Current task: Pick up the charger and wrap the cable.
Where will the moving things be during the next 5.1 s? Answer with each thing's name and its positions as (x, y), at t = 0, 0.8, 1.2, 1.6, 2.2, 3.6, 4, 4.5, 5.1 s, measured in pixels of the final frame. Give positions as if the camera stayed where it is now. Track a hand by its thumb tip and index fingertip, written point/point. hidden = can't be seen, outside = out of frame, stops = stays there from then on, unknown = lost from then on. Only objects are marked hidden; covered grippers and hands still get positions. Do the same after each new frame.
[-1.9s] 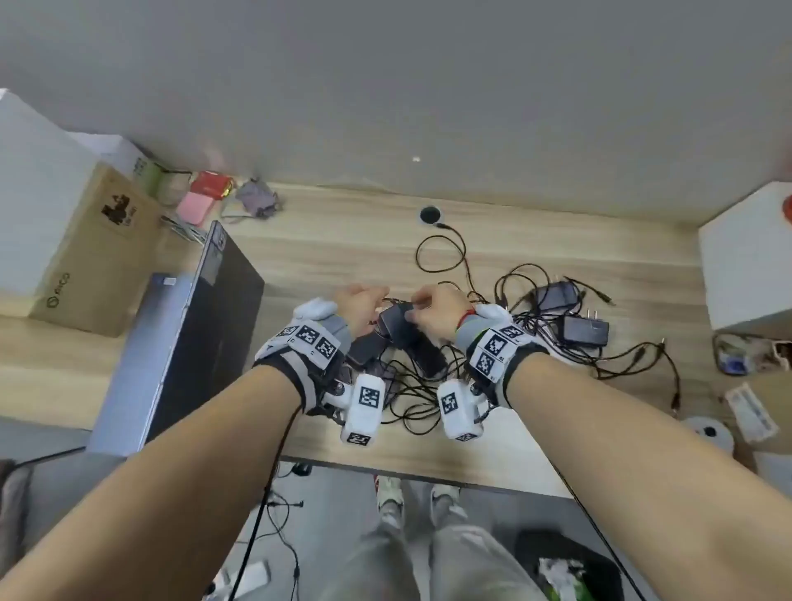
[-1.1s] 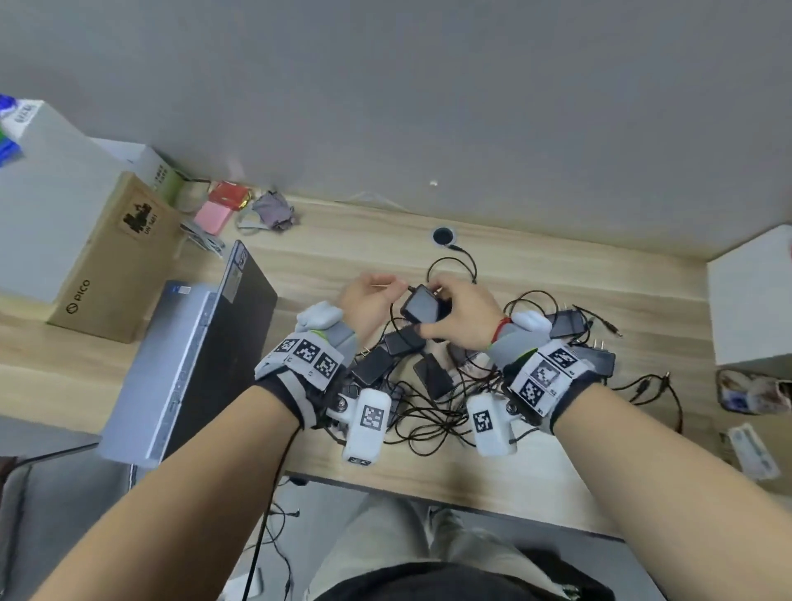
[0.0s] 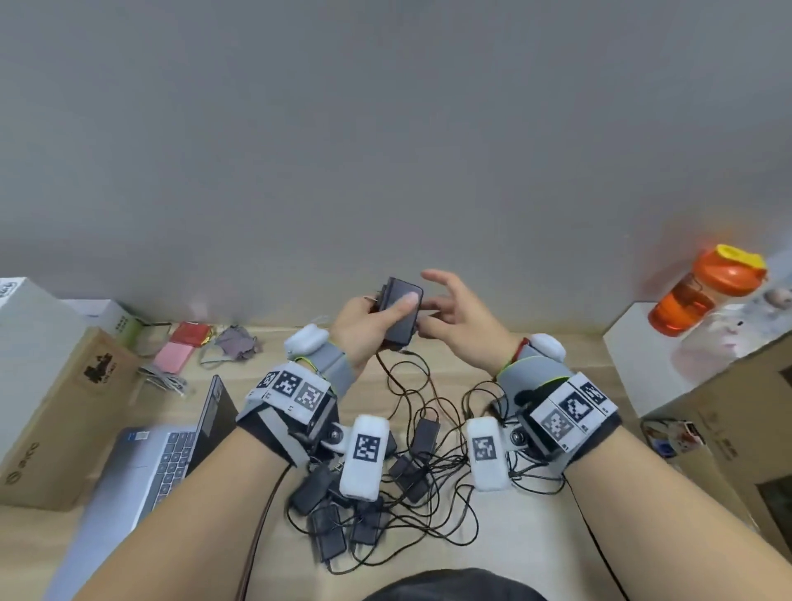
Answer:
black charger with cable: (400, 311) (419, 279) (437, 286) (428, 275) (436, 305) (441, 294) (455, 301) (432, 258) (440, 285)
left hand: (417, 296)/(410, 307) (445, 274)/(435, 279) (461, 291)/(447, 288) (449, 260)/(435, 267) (456, 315)/(438, 298) (448, 308)/(440, 289) (474, 316)/(464, 293) (450, 264)/(436, 251) (447, 292)/(437, 279)
right hand: (419, 322)/(423, 280) (484, 256)/(496, 285) (468, 264)/(460, 295) (460, 275)/(462, 295) (461, 265)/(473, 272) (463, 264)/(472, 278) (465, 256)/(477, 269) (448, 296)/(440, 312) (474, 236)/(473, 245)

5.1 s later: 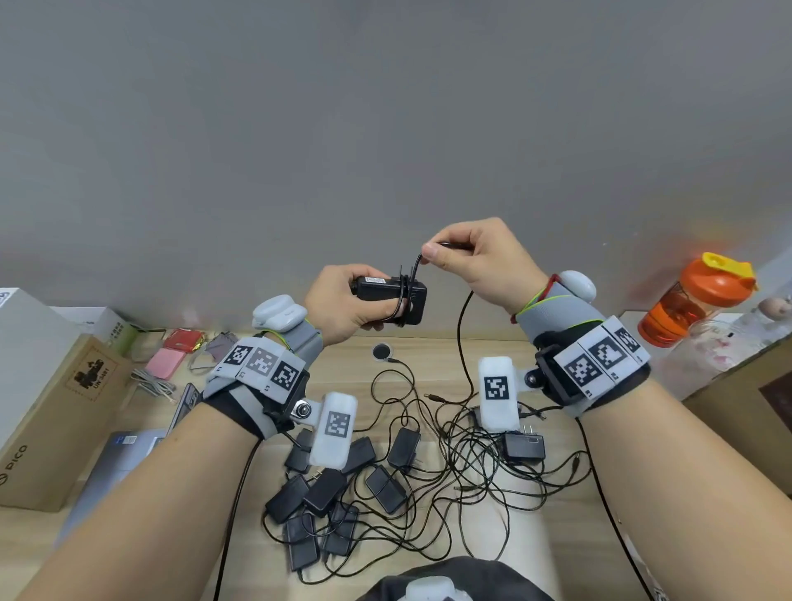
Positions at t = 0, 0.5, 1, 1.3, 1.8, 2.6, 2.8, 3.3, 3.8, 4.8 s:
black charger with cable: (391, 299) (399, 280) (381, 287) (400, 305) (393, 260) (383, 298) (403, 318) (395, 287) (371, 263) (397, 289)
left hand: (400, 306)/(391, 292) (410, 285)/(403, 274) (394, 292)/(383, 280) (404, 314)/(401, 300) (405, 268)/(398, 257) (398, 308)/(387, 292) (411, 333)/(406, 312) (401, 292)/(397, 282) (383, 261)/(372, 259) (399, 283)/(387, 271)
right hand: (423, 249)/(422, 259) (421, 287)/(415, 302) (403, 287)/(404, 301) (422, 252)/(425, 265) (414, 283)/(411, 305) (404, 272)/(409, 280) (428, 243)/(431, 256) (423, 278)/(403, 279) (391, 304)/(384, 328) (410, 247)/(408, 261)

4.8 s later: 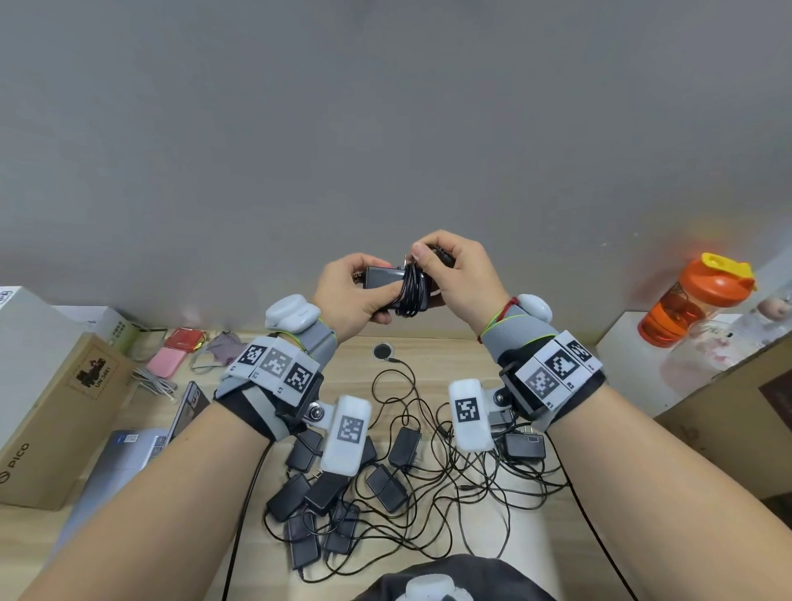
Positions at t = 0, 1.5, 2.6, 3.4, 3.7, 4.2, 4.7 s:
black charger with cable: (400, 288) (414, 304) (370, 283) (386, 285) (388, 287) (388, 289) (378, 282)
left hand: (401, 282)/(389, 270) (448, 337)/(411, 285) (364, 235)/(378, 270) (377, 236)/(401, 275) (388, 242)/(408, 277) (397, 255)/(407, 281) (382, 256)/(390, 275)
right hand: (413, 246)/(411, 260) (421, 271)/(423, 284) (393, 312)/(385, 291) (394, 281)/(407, 272) (402, 275)/(406, 273) (405, 286)/(410, 280) (399, 290)/(401, 271)

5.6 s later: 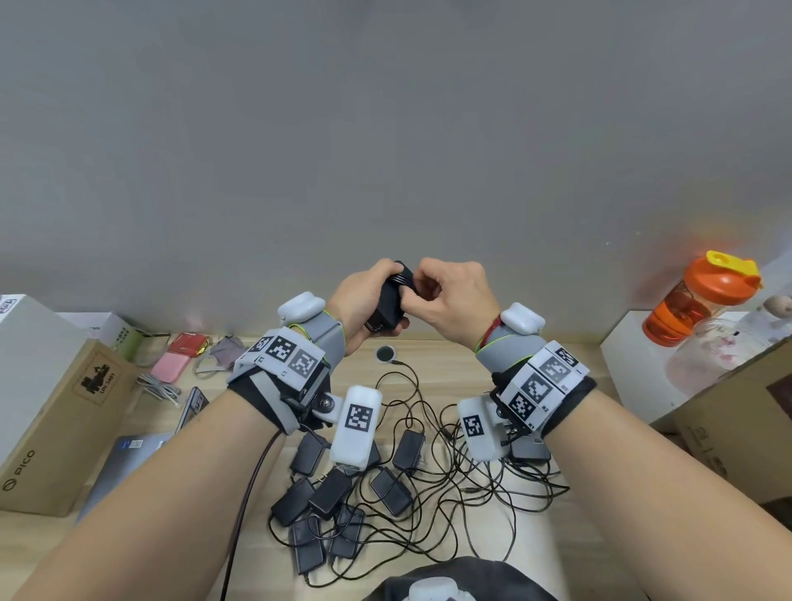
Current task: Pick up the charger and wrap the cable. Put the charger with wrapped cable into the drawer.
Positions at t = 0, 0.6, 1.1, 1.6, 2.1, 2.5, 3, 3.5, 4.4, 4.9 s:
black charger with cable: (391, 299) (393, 295) (408, 310) (413, 323) (454, 402) (473, 455) (481, 559) outside outside outside
left hand: (403, 267)/(408, 285) (397, 265)/(405, 283) (419, 281)/(421, 301) (421, 299)/(425, 313) (455, 375)/(456, 386) (480, 426)/(476, 438) (504, 594)/(489, 508) outside outside outside
right hand: (405, 289)/(426, 297) (402, 288)/(405, 266) (400, 319)/(437, 292) (417, 321)/(428, 295) (469, 379)/(477, 376) (488, 421)/(480, 426) (495, 529)/(481, 529) outside/(530, 598) outside outside/(567, 594)

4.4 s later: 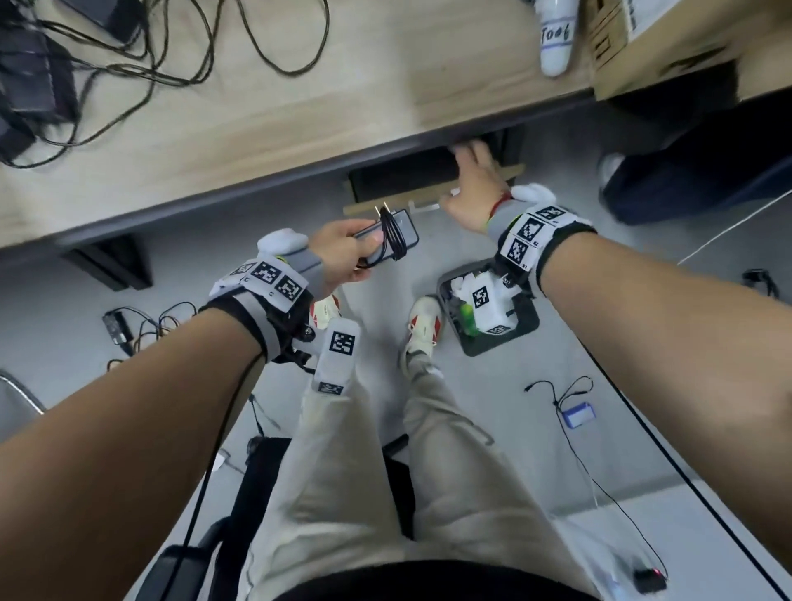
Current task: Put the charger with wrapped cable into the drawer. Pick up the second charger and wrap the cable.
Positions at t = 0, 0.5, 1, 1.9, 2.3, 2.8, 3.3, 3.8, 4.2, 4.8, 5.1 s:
black charger with cable: (389, 235) (392, 227) (416, 227) (415, 275) (426, 282) (410, 288) stops
dark drawer with wooden front: (431, 181) (416, 179) (446, 171) (450, 235) (446, 244) stops
left hand: (380, 236)/(383, 227) (383, 226)/(388, 221) (408, 223)/(412, 220) (408, 278)/(406, 265) (416, 283)/(417, 268) (381, 285)/(380, 271) (380, 275)/(379, 266) (359, 198)/(356, 195) (117, 59)/(94, 41) outside outside
right hand: (443, 196)/(453, 150) (430, 186)/(436, 136) (445, 226)/(442, 192) (448, 264)/(465, 292) (421, 274)/(426, 264) (407, 283)/(420, 269) (405, 278)/(427, 263) (387, 197)/(399, 209) (158, 21)/(178, 41) outside outside

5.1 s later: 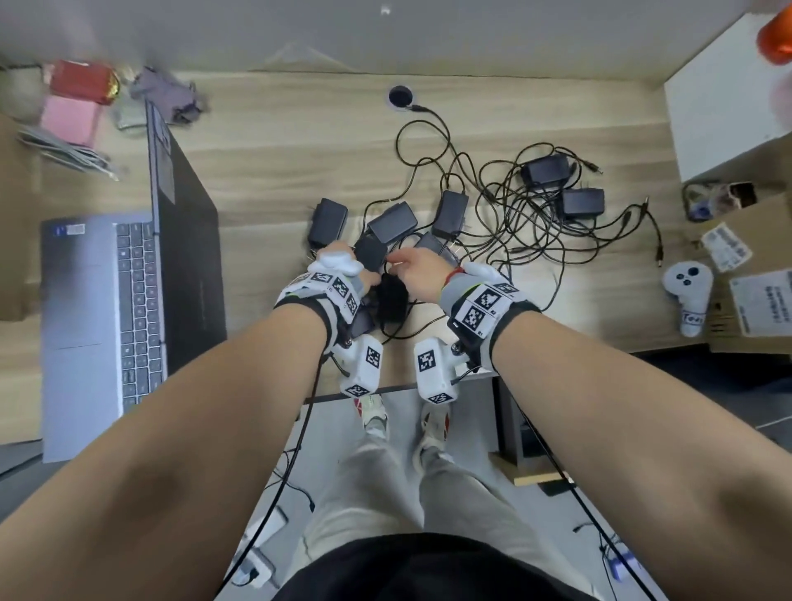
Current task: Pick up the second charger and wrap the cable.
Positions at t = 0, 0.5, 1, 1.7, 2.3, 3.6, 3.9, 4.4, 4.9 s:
black charger with cable: (369, 252) (382, 113) outside outside outside outside outside outside outside
left hand: (381, 274)/(358, 266) (408, 132)/(398, 148) (519, 41)/(507, 16) outside outside outside outside outside outside
right hand: (400, 269)/(384, 262) (400, 177)/(388, 204) outside outside outside outside outside/(556, 9) outside outside

